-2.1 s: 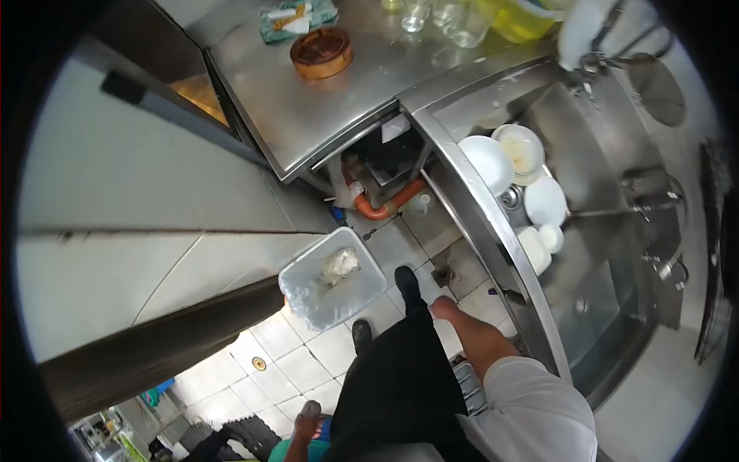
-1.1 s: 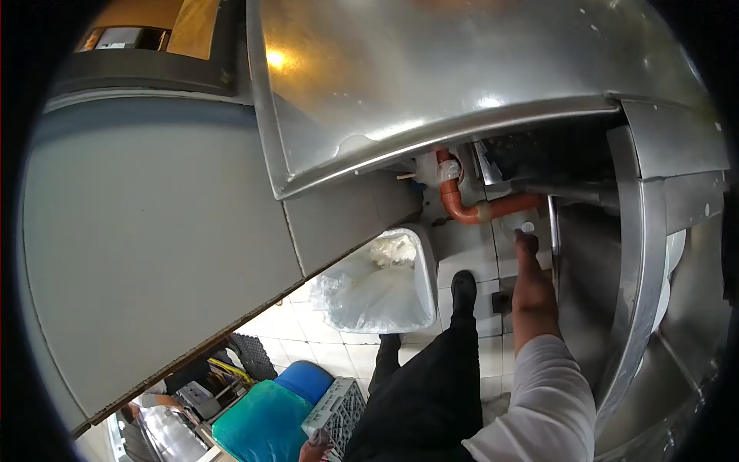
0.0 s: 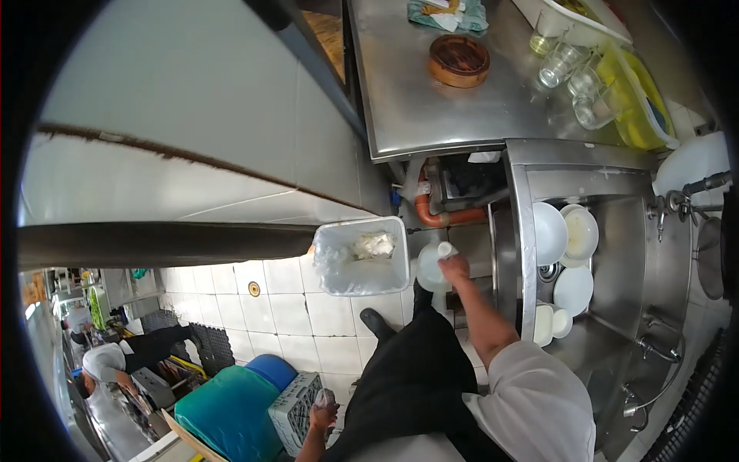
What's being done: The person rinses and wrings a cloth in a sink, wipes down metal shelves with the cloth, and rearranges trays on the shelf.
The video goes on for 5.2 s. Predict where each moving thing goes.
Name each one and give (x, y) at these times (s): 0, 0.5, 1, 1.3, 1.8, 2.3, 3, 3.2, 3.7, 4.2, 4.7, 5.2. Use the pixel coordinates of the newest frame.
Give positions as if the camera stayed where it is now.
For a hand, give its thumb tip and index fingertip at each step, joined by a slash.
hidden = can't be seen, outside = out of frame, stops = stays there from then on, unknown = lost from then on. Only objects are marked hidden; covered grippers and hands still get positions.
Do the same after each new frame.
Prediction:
translucent plastic jug: (435, 266) (467, 174) stops
grey cleaning cloth: (324, 402) (326, 411) (322, 394) (320, 384) (312, 389) (319, 409) (311, 402) (315, 415) (316, 413) (317, 404) (323, 395) (304, 370)
left hand: (335, 404)/(336, 405) (337, 414)/(335, 412) (334, 397)/(331, 395) (333, 387)/(329, 387) (322, 389)/(320, 389) (320, 407)/(323, 402) (320, 404)/(321, 400) (321, 408)/(323, 405) (325, 402)/(326, 401) (327, 401)/(329, 400) (331, 397)/(333, 396) (308, 372)/(312, 364)
right hand: (441, 260)/(446, 264) (468, 179)/(474, 184) (438, 259)/(445, 255) (443, 316)/(449, 313) (422, 309)/(426, 301) (330, 350)/(331, 341) (419, 241)/(422, 244) (418, 200)/(420, 202) (414, 174)/(412, 176) (433, 152)/(432, 155) (418, 249)/(425, 245) (351, 327)/(347, 318)

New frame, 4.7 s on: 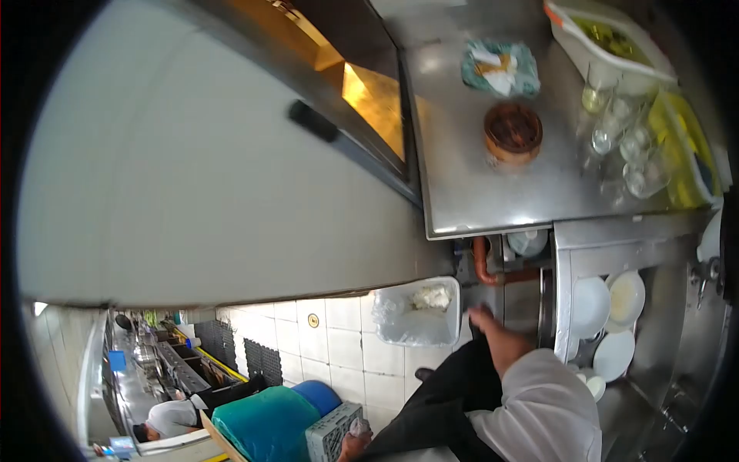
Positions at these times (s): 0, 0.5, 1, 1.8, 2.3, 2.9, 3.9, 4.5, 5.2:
grey cleaning cloth: (359, 430) (346, 407) outside outside outside outside outside outside outside
left hand: (366, 432)/(368, 431) (349, 410)/(354, 403) outside/(326, 459) outside outside outside outside outside outside
right hand: (469, 310)/(477, 305) (394, 378)/(393, 369) (320, 457)/(322, 455) (298, 461)/outside outside outside outside outside outside

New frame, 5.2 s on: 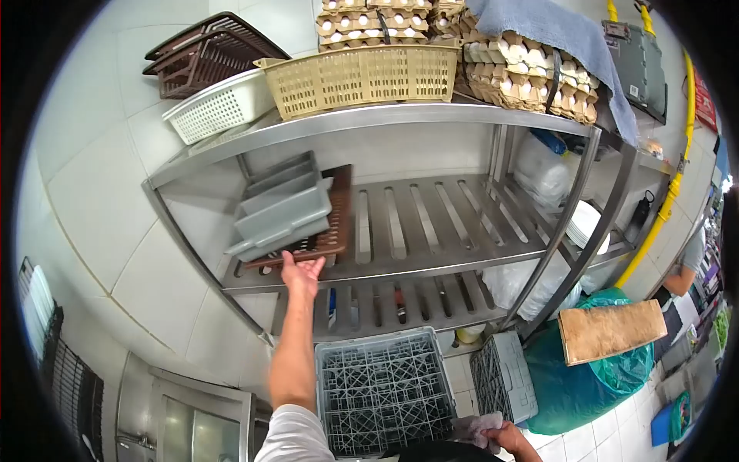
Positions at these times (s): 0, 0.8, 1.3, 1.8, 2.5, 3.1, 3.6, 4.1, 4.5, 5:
grey cleaning cloth: (478, 429) (517, 415) (547, 413) (535, 401) (520, 410) (520, 414) (534, 425) (621, 377) (656, 320) (533, 381)
brown plastic dish rack: (312, 231) (476, 209) (491, 198) (485, 188) (490, 203) stops
grey cutlery tray: (281, 208) (323, 216) (323, 216) (323, 216) (324, 217) (382, 185) (470, 162) (484, 168) stops
left hand: (284, 251)/(301, 250) (477, 240)/(479, 242) (518, 216)/(509, 222) (519, 215)/(507, 222) (323, 273)/(322, 256) (433, 226)/(430, 211) (517, 195)/(519, 183) (536, 207)/(551, 182) (511, 292)/(525, 263) (498, 315)/(504, 286)
right hand: (484, 433)/(482, 431) (520, 421)/(517, 419) (546, 416)/(543, 412) (539, 403)/(535, 401) (524, 413)/(520, 410) (522, 418)/(520, 415) (536, 427)/(533, 424) (627, 383)/(623, 376) (660, 316)/(659, 312) (550, 369)/(543, 365)

